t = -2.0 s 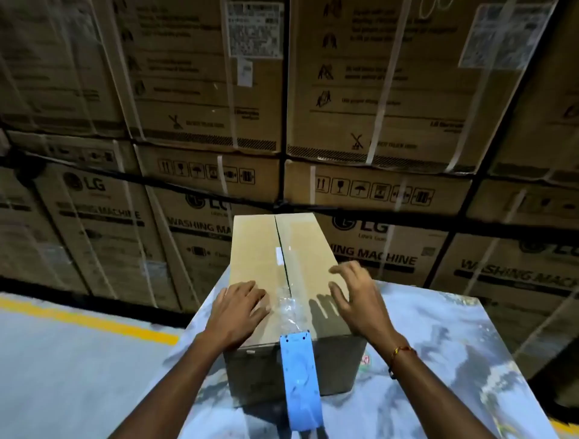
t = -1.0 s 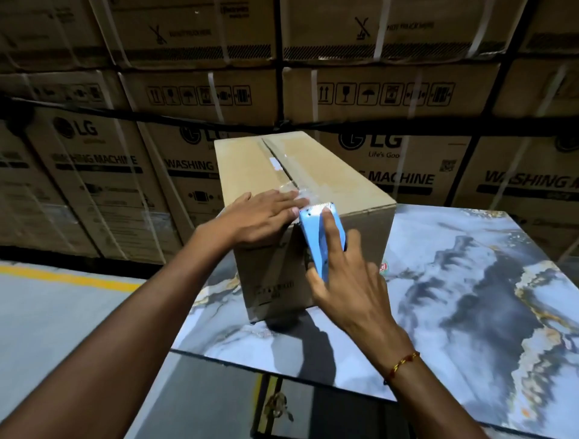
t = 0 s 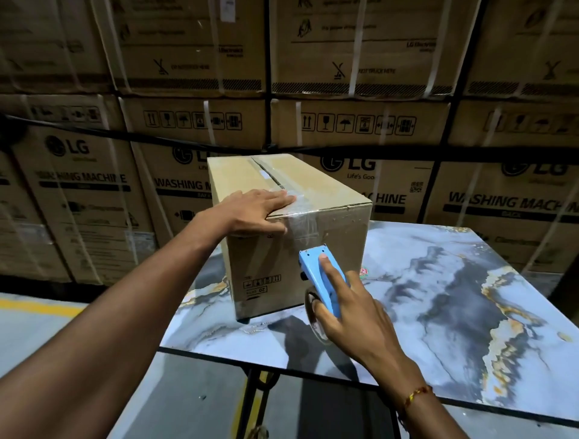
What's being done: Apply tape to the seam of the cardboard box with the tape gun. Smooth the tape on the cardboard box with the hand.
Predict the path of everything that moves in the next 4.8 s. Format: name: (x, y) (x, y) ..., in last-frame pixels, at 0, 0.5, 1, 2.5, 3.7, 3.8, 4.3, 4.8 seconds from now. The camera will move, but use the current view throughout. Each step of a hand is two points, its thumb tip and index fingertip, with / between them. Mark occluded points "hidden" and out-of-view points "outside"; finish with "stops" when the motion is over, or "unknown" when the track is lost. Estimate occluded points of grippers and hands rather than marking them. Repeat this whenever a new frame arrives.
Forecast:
blue tape gun with clear tape roll: (323, 290) (326, 287) (347, 318) (353, 324) stops
left hand: (289, 227)/(293, 196) (294, 228)/(294, 194) (288, 225)/(291, 193) (284, 237)/(289, 192) (260, 184)/(238, 209) stops
right hand: (314, 299)/(324, 252) (317, 276)/(315, 240) (343, 300)/(349, 292) (300, 215)/(307, 238) (286, 207)/(297, 201) (285, 211)/(296, 200) (281, 226)/(291, 203) (273, 221)/(291, 205)

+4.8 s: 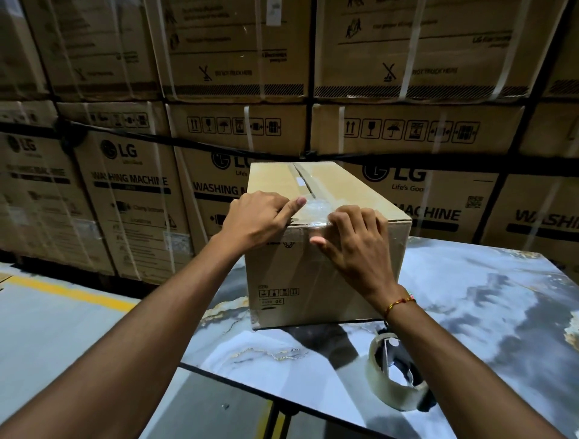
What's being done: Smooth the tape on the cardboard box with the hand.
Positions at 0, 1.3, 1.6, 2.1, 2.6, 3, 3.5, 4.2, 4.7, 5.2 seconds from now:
left hand: (303, 199)/(279, 220) (320, 256)/(291, 209) (323, 253)/(300, 194) (319, 240)/(317, 205) (327, 206)/(321, 198) (325, 207)/(314, 203) (335, 252)/(309, 211) (314, 244)/(314, 206) (315, 233)/(315, 209) (315, 219)/(314, 207)
right hand: (314, 238)/(334, 221) (331, 234)/(348, 223) (332, 255)/(348, 220) (355, 242)/(352, 216) (340, 226)/(353, 221) (337, 257)/(351, 218) (342, 254)/(353, 215) (353, 248)/(353, 215) (346, 234)/(352, 217) (340, 223)/(352, 222)

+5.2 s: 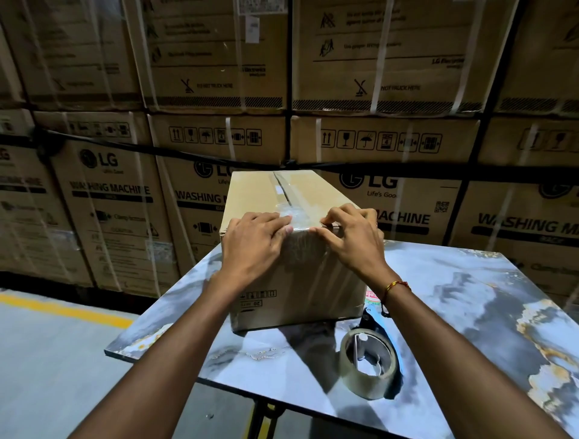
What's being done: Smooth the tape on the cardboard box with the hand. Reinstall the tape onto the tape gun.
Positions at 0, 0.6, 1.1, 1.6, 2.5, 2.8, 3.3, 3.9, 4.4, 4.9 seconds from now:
left hand: (288, 225)/(289, 213) (280, 228)/(281, 216) (273, 231)/(282, 214) (281, 307)/(277, 283) (347, 343)/(362, 317) (328, 323)/(348, 309) (362, 339)/(356, 309) (365, 330)/(362, 304) (360, 304)/(359, 305) (371, 305)/(362, 300)
right hand: (312, 227)/(323, 226) (324, 228)/(317, 218) (331, 249)/(323, 218) (379, 329)/(376, 320) (413, 394)/(412, 347) (388, 412)/(386, 377) (380, 402)/(383, 399) (386, 406)/(394, 415) (389, 420)/(396, 429) (389, 410)/(393, 419)

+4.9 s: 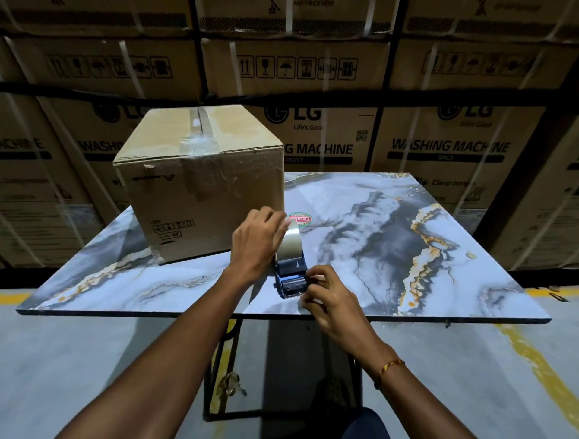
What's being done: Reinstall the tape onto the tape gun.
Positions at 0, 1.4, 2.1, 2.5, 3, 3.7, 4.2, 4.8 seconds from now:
left hand: (288, 221)/(282, 220) (281, 313)/(284, 296) (281, 306)/(280, 307) (284, 300)/(283, 306) (274, 302)/(279, 295) (288, 298)/(285, 305) stops
right hand: (305, 300)/(308, 304) (300, 306)/(303, 305) (318, 299)/(316, 294) (307, 298)/(309, 295) (304, 295)/(306, 305) (307, 295)/(310, 303) (306, 296)/(309, 303) (307, 300)/(311, 300)

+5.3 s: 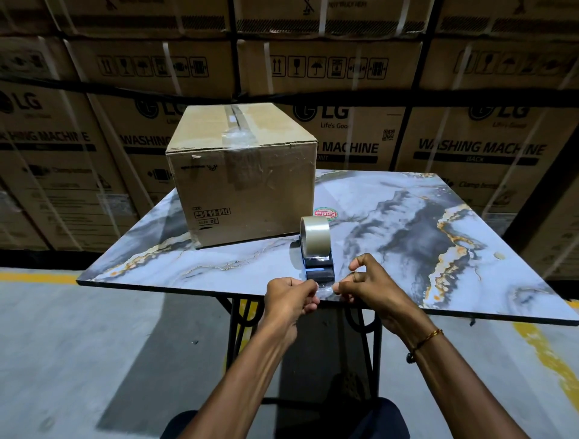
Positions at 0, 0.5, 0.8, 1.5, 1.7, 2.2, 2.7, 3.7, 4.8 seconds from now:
blue tape gun with clear tape roll: (317, 249) (317, 249) (317, 249) (317, 249) (317, 249) (317, 249) (317, 249) (317, 249) (397, 246)
left hand: (316, 289)/(315, 294) (313, 292)/(301, 289) (312, 289)/(300, 281) (311, 291)/(295, 283) (311, 278)/(303, 278) (319, 293)/(305, 273) (313, 296)/(307, 277) (298, 270)/(301, 276) (383, 235)/(393, 242)
right hand: (334, 289)/(349, 270) (333, 293)/(344, 273) (332, 276)/(341, 273) (330, 290)/(345, 274) (330, 290)/(343, 276) (328, 285)/(340, 274) (335, 289)/(341, 277) (337, 260)/(337, 253) (408, 243)/(401, 241)

